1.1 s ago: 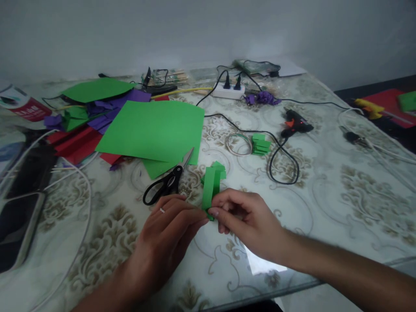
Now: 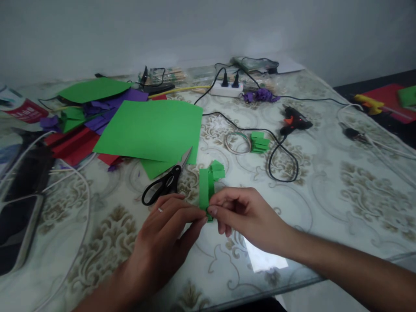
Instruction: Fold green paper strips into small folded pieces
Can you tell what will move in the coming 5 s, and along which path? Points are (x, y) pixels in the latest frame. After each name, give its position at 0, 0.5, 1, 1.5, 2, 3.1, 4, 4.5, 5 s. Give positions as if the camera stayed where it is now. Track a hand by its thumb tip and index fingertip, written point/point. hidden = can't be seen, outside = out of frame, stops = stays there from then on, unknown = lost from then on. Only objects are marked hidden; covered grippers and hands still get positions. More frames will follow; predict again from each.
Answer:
green paper strip: (204, 193) (209, 193) (210, 193) (210, 194) (207, 195) (209, 234) (227, 248) (224, 254) (224, 261)
left hand: (199, 215)/(204, 219) (198, 214)/(204, 219) (197, 213)/(205, 218) (199, 215)/(205, 220) (196, 212)/(200, 214) (198, 209)/(201, 213) (198, 225)/(217, 211) (196, 219)/(206, 230) (196, 220)/(193, 242)
right hand: (204, 215)/(208, 212) (204, 213)/(208, 215) (205, 210)/(209, 217) (204, 211)/(210, 217) (208, 210)/(206, 212) (207, 219)/(204, 215) (209, 217)/(215, 217) (210, 218)/(217, 220) (208, 228)/(215, 227)

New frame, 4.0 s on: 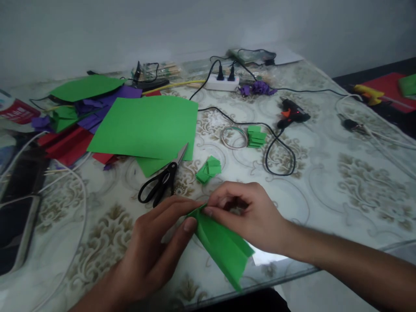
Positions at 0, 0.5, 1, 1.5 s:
green paper strip: (221, 243) (218, 248) (218, 255) (219, 264)
left hand: (192, 221)/(210, 207) (190, 215)/(200, 225) (190, 216)/(188, 238) (192, 221)/(179, 247)
right hand: (203, 212)/(210, 212) (204, 214)/(212, 216) (203, 223)/(209, 222) (198, 240)/(212, 230)

